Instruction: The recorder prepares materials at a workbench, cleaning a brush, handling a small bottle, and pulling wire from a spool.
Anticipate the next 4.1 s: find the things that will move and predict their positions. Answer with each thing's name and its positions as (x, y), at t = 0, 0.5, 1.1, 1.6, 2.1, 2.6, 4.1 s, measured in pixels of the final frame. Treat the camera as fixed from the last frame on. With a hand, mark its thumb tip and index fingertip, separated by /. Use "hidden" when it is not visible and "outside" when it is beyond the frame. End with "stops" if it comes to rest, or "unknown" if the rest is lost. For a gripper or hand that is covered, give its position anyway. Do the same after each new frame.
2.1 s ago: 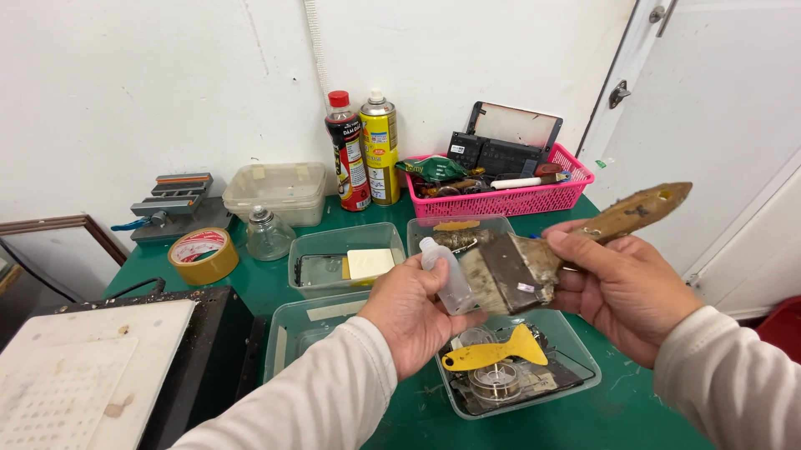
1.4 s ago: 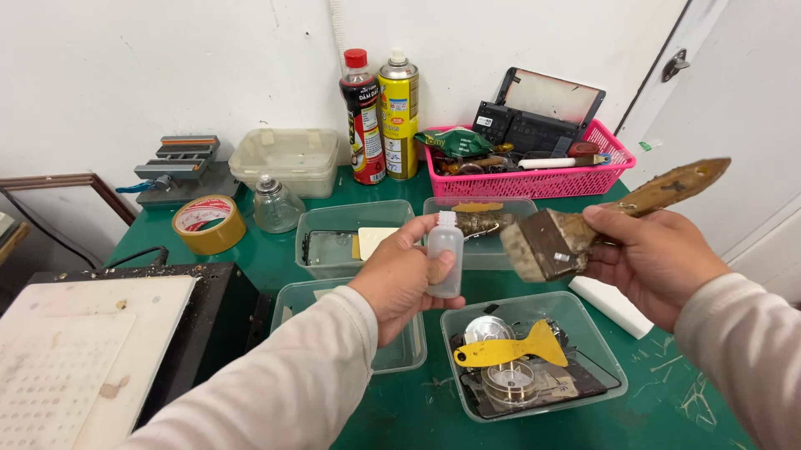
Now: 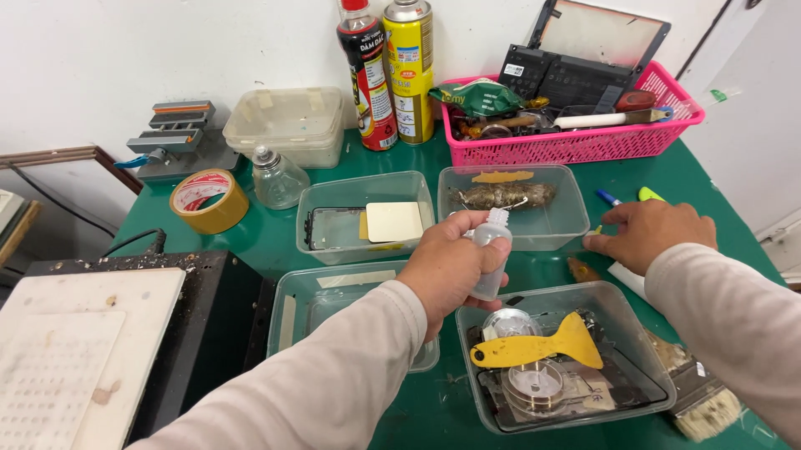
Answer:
small translucent squeeze bottle: (489, 256) (498, 249) (512, 257) (523, 284) (519, 276) (522, 270) (554, 228)
white bottle cap with yellow needle tip: (592, 238) (591, 190) (553, 247) (572, 239) (565, 232) (574, 224) (569, 173)
left hand: (505, 244)/(499, 222) (520, 258)/(519, 215) (534, 288)/(530, 258) (549, 286)/(563, 277) (536, 265)/(548, 270) (549, 260)/(547, 265) (548, 192)/(575, 231)
right hand: (584, 246)/(609, 225) (603, 188)/(589, 183) (563, 249)/(548, 256) (604, 225)/(563, 227) (579, 224)/(552, 225) (553, 206)/(480, 231) (586, 133)/(527, 182)

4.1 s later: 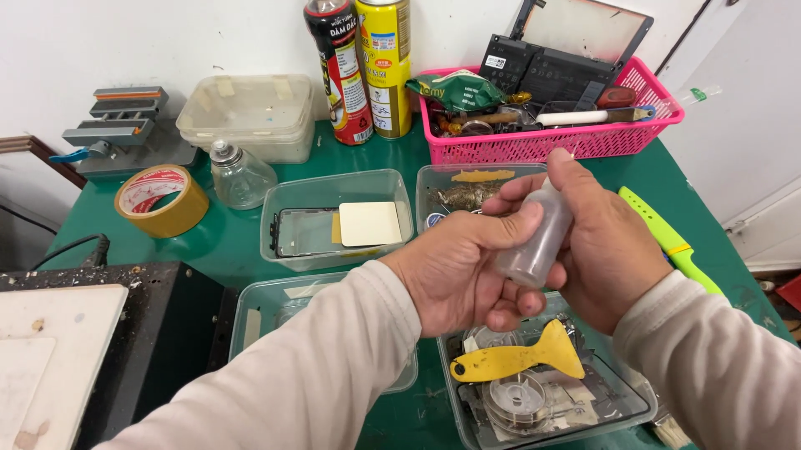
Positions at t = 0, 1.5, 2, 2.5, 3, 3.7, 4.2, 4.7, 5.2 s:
small translucent squeeze bottle: (534, 238) (497, 233) stops
white bottle cap with yellow needle tip: (552, 184) hidden (465, 230) stops
yellow plastic scraper: (522, 357) (522, 357) (548, 356) (560, 348) (478, 319) (525, 376) (517, 388) (507, 418) hidden
clear spool of gold wire: (516, 399) (516, 399) (516, 399) (516, 399) (516, 399) (529, 417) (589, 350) (620, 312) (577, 301)
black-rimmed phone screen glass: (561, 396) (561, 396) (561, 396) (561, 396) (561, 396) (563, 413) (611, 370) (641, 359) (585, 354)
left hand: (532, 205)/(558, 244) (454, 274)/(469, 239) (505, 384)/(498, 351) (510, 363)/(500, 340) (432, 325)/(434, 313) (480, 370)/(482, 351) (481, 374)/(496, 352) (504, 360)/(512, 339) (588, 387)/(558, 315)
right hand: (571, 142)/(508, 191) (611, 204)/(590, 195) (646, 310)/(616, 317) (610, 347)/(609, 309) (555, 407)/(542, 372) outside/(545, 424) (579, 350)/(573, 351) (663, 284)/(571, 299) (612, 281)/(541, 301)

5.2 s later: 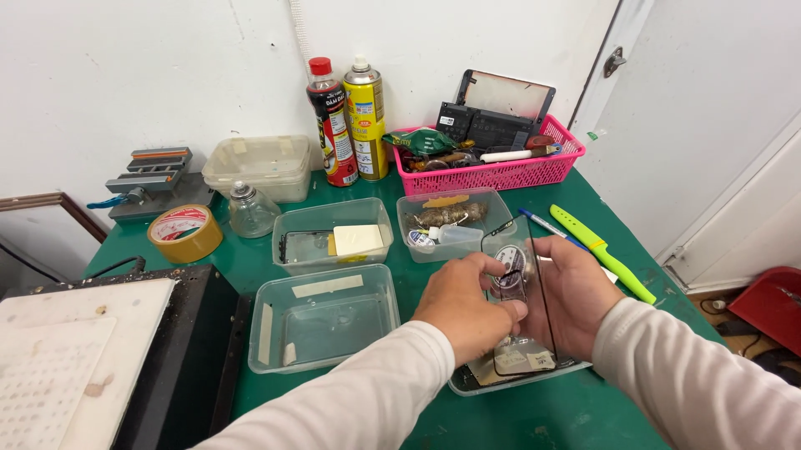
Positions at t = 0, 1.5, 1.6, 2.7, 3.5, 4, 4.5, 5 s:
clear spool of gold wire: (512, 264) (506, 278) (508, 277) (412, 254) (421, 250) (447, 216) (453, 206) (448, 217)
black-rimmed phone screen glass: (519, 297) (483, 355) stops
left hand: (519, 312)/(499, 273) (467, 330)/(463, 332) (469, 331)/(461, 335) (437, 284)/(417, 231) (369, 192)/(431, 281) (368, 193)/(430, 245) (401, 271)/(408, 228) (368, 249)/(382, 211)
right hand: (528, 241)/(485, 262) (523, 254)/(501, 264) (528, 258)/(498, 257) (506, 220)/(493, 225) (443, 243)/(426, 215) (472, 223)/(460, 199) (468, 216)/(458, 200) (467, 224)/(455, 223)

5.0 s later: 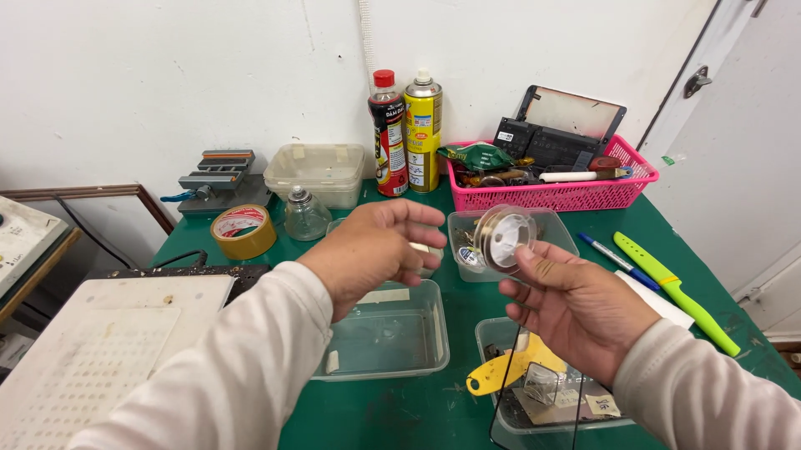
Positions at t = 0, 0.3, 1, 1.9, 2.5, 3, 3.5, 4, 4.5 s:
clear spool of gold wire: (504, 239) (492, 247) (516, 225) (478, 272) (441, 257) (425, 252) (413, 253) (380, 245) (365, 239)
left hand: (424, 266)/(438, 228) (424, 205)/(468, 224) (495, 317)/(485, 341) (474, 266)/(472, 279) (431, 244)/(444, 260) (414, 254)/(426, 256) (403, 245)/(415, 250) (376, 234)/(376, 239) (361, 229)/(358, 229)
right hand: (527, 248)/(513, 246) (517, 249)/(501, 252) (534, 230)/(512, 237) (508, 244)/(496, 270) (531, 258)/(532, 283) (524, 249)/(517, 276) (544, 241)/(541, 261) (583, 237)/(592, 251) (553, 254)/(578, 279)

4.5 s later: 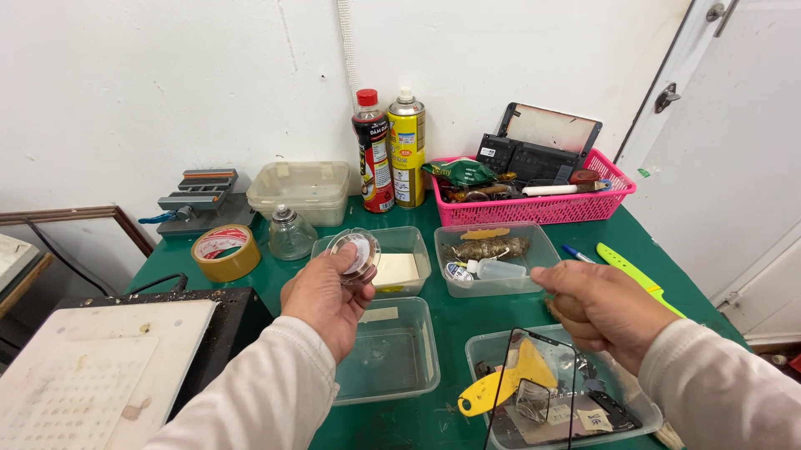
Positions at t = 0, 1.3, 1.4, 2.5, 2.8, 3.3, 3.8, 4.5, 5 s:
clear spool of gold wire: (353, 255) (382, 239) (394, 242) (428, 256) (428, 265) (441, 271) (430, 265) (401, 270) (419, 296)
left hand: (349, 245)/(346, 245) (373, 230)/(384, 222) (384, 228)/(393, 221) (419, 247)/(429, 249) (420, 257)/(433, 259) (434, 262)/(440, 263) (425, 258)/(422, 258) (397, 261)/(397, 257) (418, 290)/(412, 272)
right hand: (541, 266)/(566, 291) (557, 264)/(567, 244) (467, 258)/(465, 270) (453, 282)/(455, 295) (496, 274)/(492, 281) (504, 309)/(488, 299) (474, 306)/(463, 313) (551, 278)/(552, 298) (568, 297)/(564, 320)

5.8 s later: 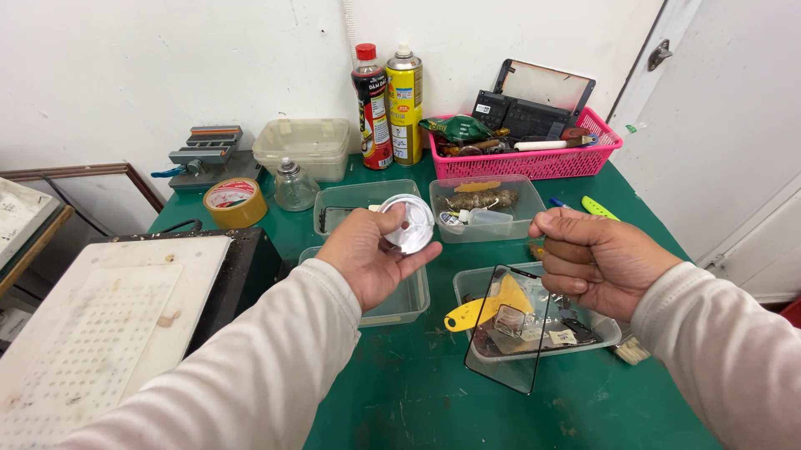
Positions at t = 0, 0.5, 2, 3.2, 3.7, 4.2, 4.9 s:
clear spool of gold wire: (405, 222) (356, 211) (413, 232) (433, 224) (430, 239) (438, 236) (442, 231)
left hand: (400, 208)/(409, 205) (351, 193)/(356, 198) (418, 229)/(418, 219) (436, 222)/(437, 224) (432, 236)/(429, 221) (437, 232)/(432, 212) (441, 229)/(438, 203)
right hand: (545, 212)/(541, 232) (563, 213)/(558, 232) (558, 219)/(554, 237) (539, 232)/(540, 247) (534, 232)/(537, 250) (530, 233)/(533, 251) (524, 216)/(528, 234)

